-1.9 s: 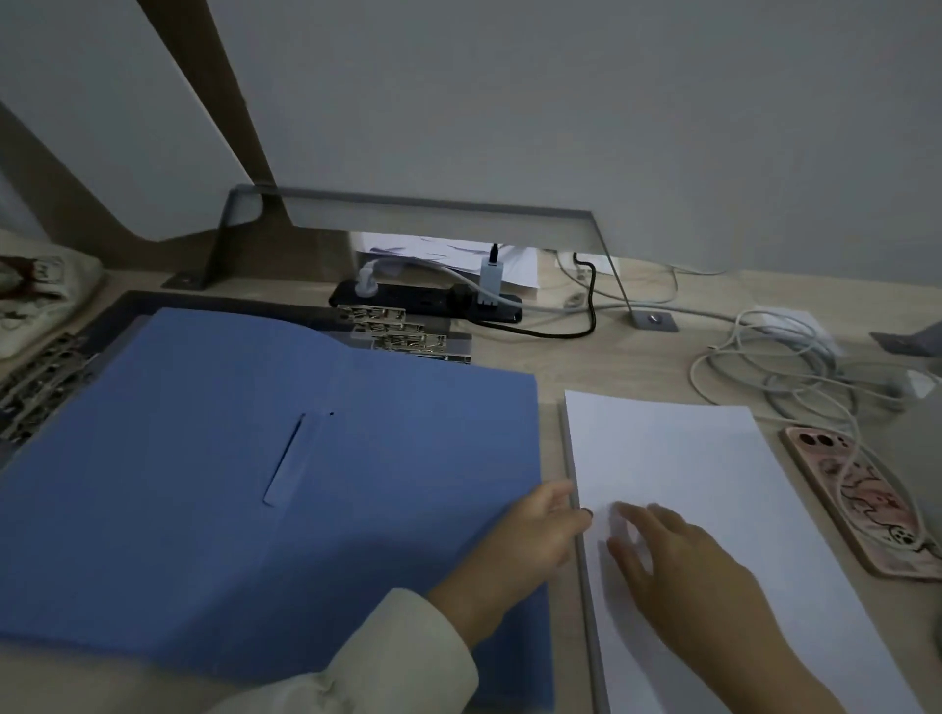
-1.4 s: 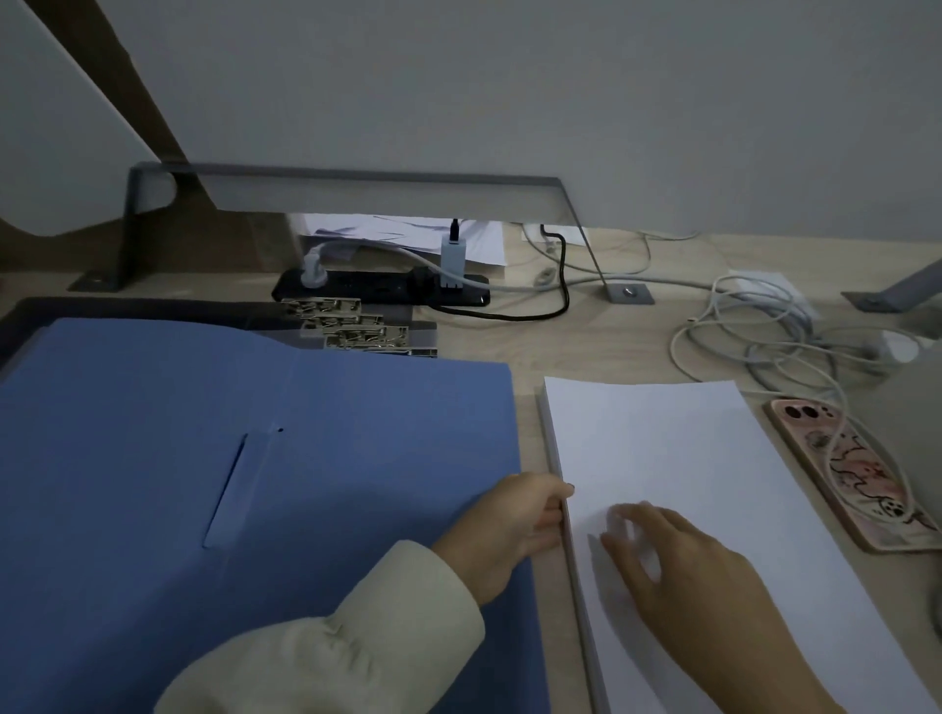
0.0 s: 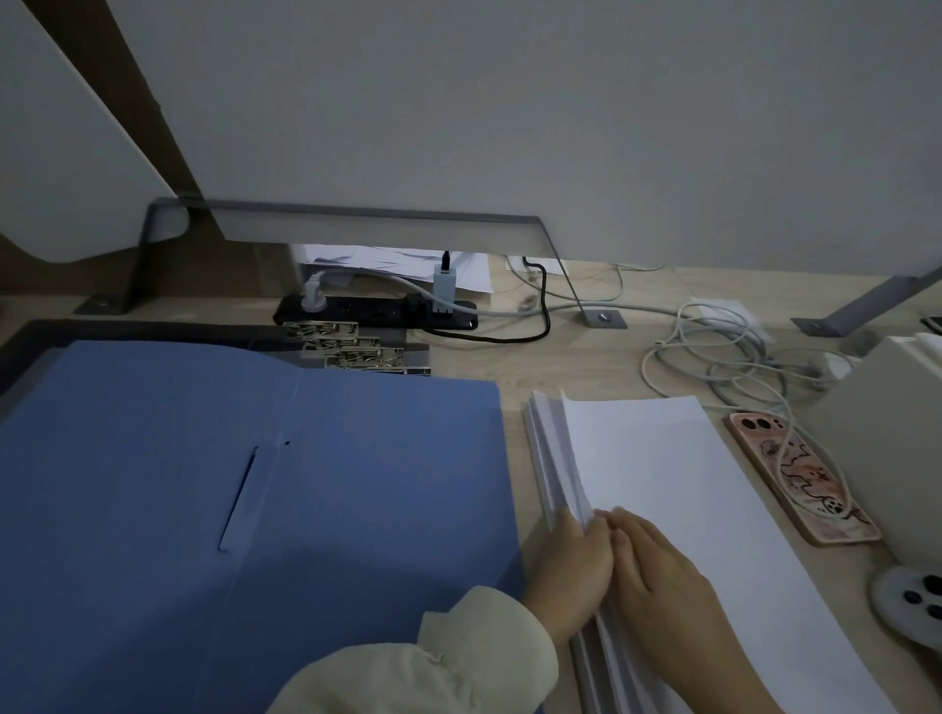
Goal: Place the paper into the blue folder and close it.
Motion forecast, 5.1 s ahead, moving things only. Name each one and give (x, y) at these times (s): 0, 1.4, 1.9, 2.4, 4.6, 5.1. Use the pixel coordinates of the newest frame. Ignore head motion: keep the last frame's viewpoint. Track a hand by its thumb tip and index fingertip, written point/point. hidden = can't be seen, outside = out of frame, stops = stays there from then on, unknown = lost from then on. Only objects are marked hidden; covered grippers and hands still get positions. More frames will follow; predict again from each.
blue folder: (258, 523) (258, 523) (258, 523) (258, 523) (413, 494) (246, 487)
sheaf of white paper: (699, 545) (414, 498) (402, 514) (390, 531) (363, 548) (363, 548)
left hand: (599, 503)/(591, 504) outside unknown
right hand: (610, 524)/(599, 486) (460, 540)/(457, 508) unknown

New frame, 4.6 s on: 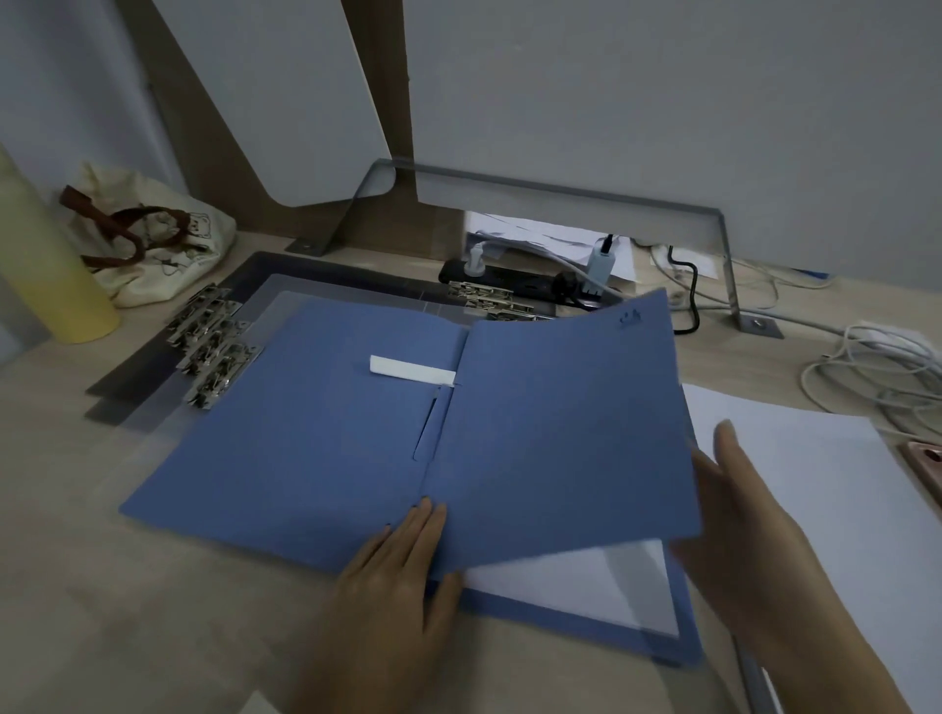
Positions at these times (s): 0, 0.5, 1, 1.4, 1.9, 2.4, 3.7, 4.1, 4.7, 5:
blue folder: (559, 449) (405, 412) (407, 414) (479, 416) (553, 480) (550, 475) (523, 476) (529, 472) (514, 465) (501, 484)
left hand: (457, 540)/(443, 526) (384, 511)/(384, 498) (394, 529)/(411, 567) (427, 542)/(438, 475) (494, 607)/(458, 511) (472, 481)/(485, 474) (376, 401)/(389, 433) (374, 390)/(290, 343) (354, 388)/(312, 439) (355, 407)/(364, 439)
right hand: (704, 407)/(610, 398) (467, 459)/(464, 431) (436, 457)/(431, 416) (511, 451)/(488, 437) (669, 477)/(664, 448) (618, 503)/(634, 458) (641, 497)/(631, 438) (647, 507)/(628, 446) (665, 562)/(609, 452) (606, 512)/(609, 480)

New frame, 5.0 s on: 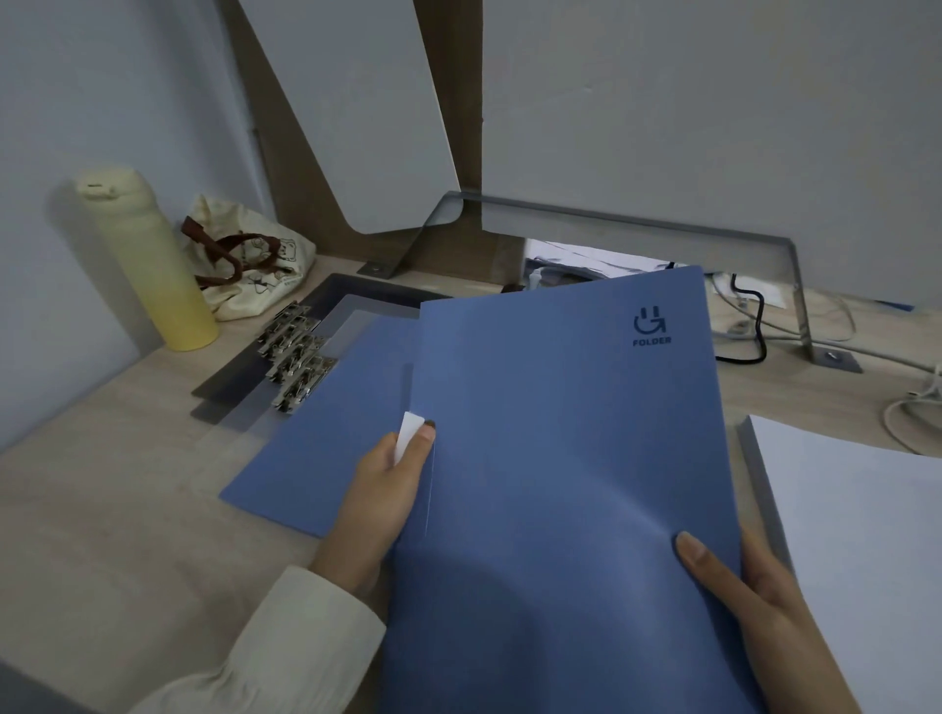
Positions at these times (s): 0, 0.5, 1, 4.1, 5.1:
blue folder: (567, 501) (550, 503) (337, 460) (299, 437) (373, 554)
blue folder: (331, 442) (331, 442) (331, 442) (546, 472) (497, 461)
left hand: (428, 419)/(432, 449) (434, 460)/(451, 462) (271, 573)/(254, 540) (247, 478)/(262, 462) (428, 475)/(442, 502)
right hand: (674, 536)/(679, 504) (652, 535)/(654, 493) (432, 482)/(426, 444) (455, 525)/(471, 472) (596, 560)/(587, 513)

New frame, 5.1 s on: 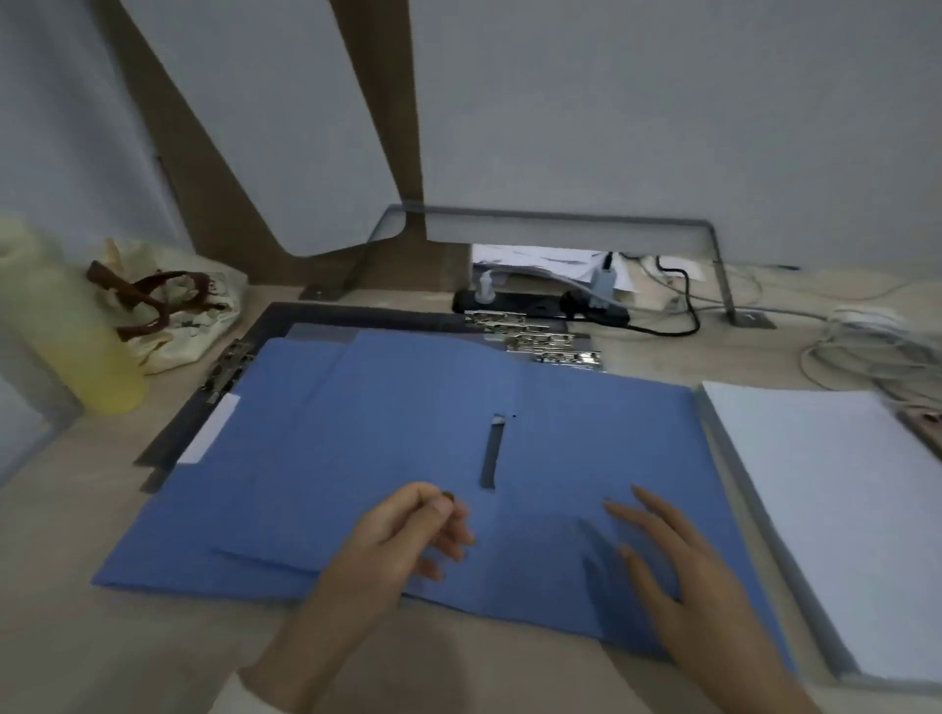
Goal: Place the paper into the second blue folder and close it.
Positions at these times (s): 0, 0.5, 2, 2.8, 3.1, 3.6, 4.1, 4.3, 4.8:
blue folder: (493, 471) (493, 471) (493, 471) (493, 471) (493, 471) (493, 471) (493, 471) (456, 474) (447, 441)
sheaf of white paper: (839, 515) (839, 515) (865, 522) (873, 520) (844, 487) (651, 492) (607, 498) (603, 494) (603, 488)
left hand: (436, 500)/(459, 524) (800, 489)/(797, 481) (773, 509)/(807, 495) (797, 494)/(804, 515) (777, 455)/(801, 474) (536, 466)/(565, 466) (384, 586)/(412, 605) (387, 592)/(419, 593) (485, 558)/(460, 542)
right hand: (610, 544)/(593, 502) (830, 522)/(819, 497) (792, 526)/(797, 496) (839, 521)/(811, 499) outside (771, 553)/(754, 533) (689, 531)/(677, 505) stops

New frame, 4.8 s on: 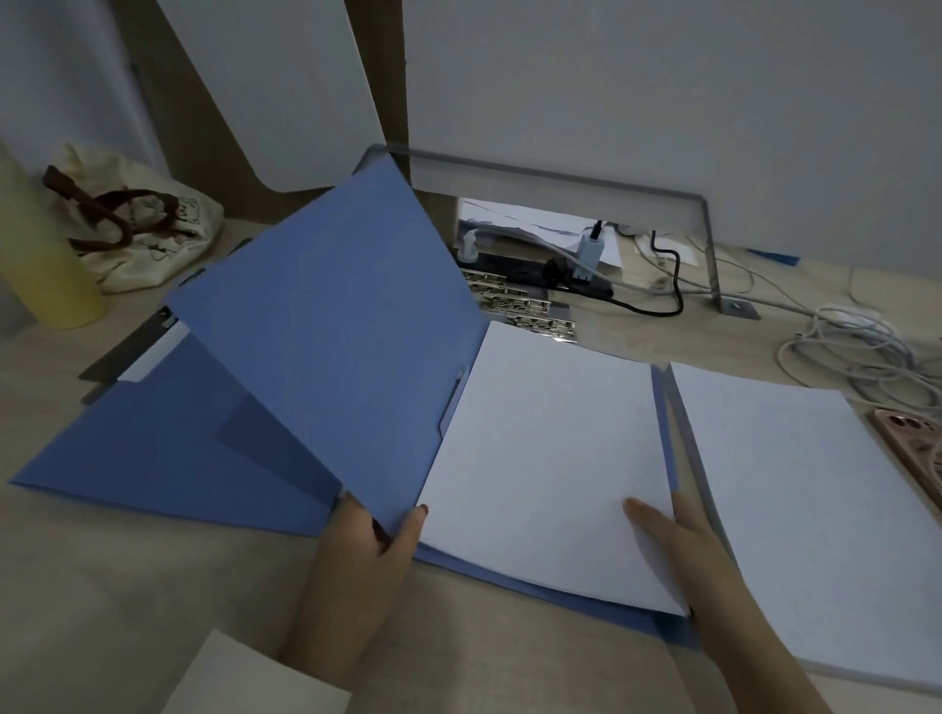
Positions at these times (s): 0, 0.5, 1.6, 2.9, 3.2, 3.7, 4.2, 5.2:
blue folder: (405, 390) (394, 389) (395, 400) (555, 469) (555, 456) (566, 428) (526, 468) (523, 458)
left hand: (420, 504)/(398, 486) (416, 516)/(402, 516) (418, 518)/(404, 529) (464, 462)/(463, 445) (489, 454)/(503, 432) (452, 459)/(464, 423) (403, 415)/(418, 429) (362, 404)/(355, 439)
right hand: (625, 497)/(620, 480) (643, 518)/(652, 478) (451, 428)/(446, 395) (672, 473)/(672, 449) (671, 482)/(681, 448) (691, 455)/(677, 423) (649, 488)/(633, 444) (638, 507)/(625, 449)

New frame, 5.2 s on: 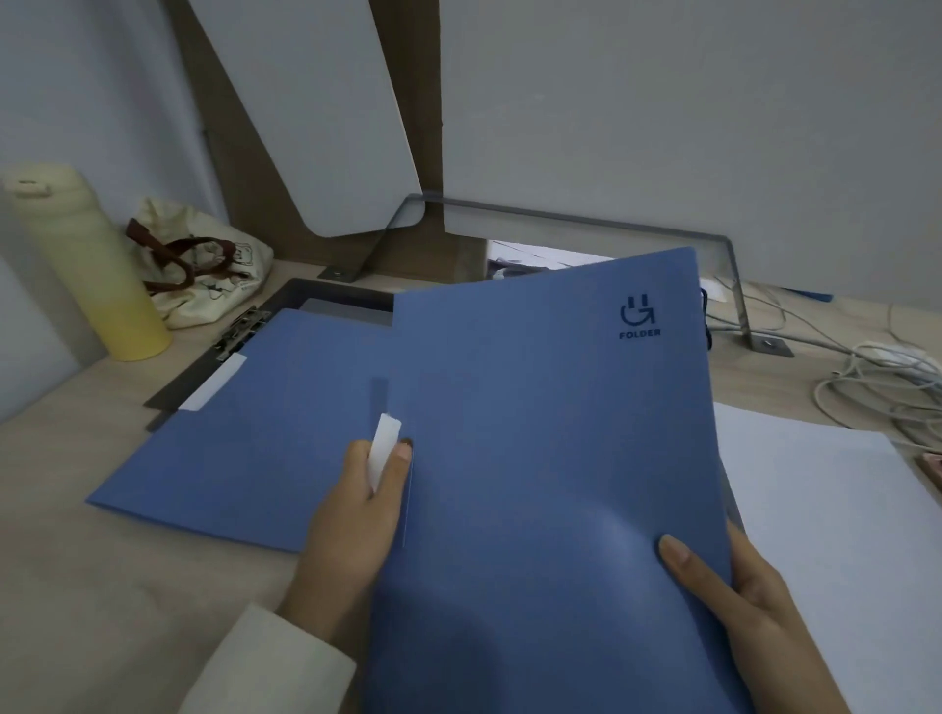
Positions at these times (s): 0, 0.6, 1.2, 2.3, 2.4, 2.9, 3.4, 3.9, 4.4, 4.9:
blue folder: (265, 427) (265, 427) (265, 427) (53, 529) outside outside (7, 511) (285, 423) (269, 425) (268, 431)
blue folder: (552, 493) (408, 458) (281, 425) outside outside outside outside (255, 414) (262, 414) (275, 418)
translucent folders with metal clips: (353, 311) (353, 311) (353, 311) (353, 311) (353, 311) (423, 427) (428, 409) (437, 400) (434, 418) (430, 422)
left hand: (401, 436)/(392, 470) (298, 409)/(314, 412) (136, 480)/(137, 475) outside outside outside outside (222, 454)/(234, 433) (243, 471)/(247, 446) (231, 514)/(246, 537)
right hand: (668, 545)/(655, 488) (499, 475)/(495, 441) (360, 435)/(366, 412) (249, 536)/(305, 432) (241, 530)/(304, 429) (319, 497)/(316, 465) (353, 423)/(360, 367) (366, 440)/(366, 369) (357, 525)/(325, 471) (309, 503)/(326, 496)

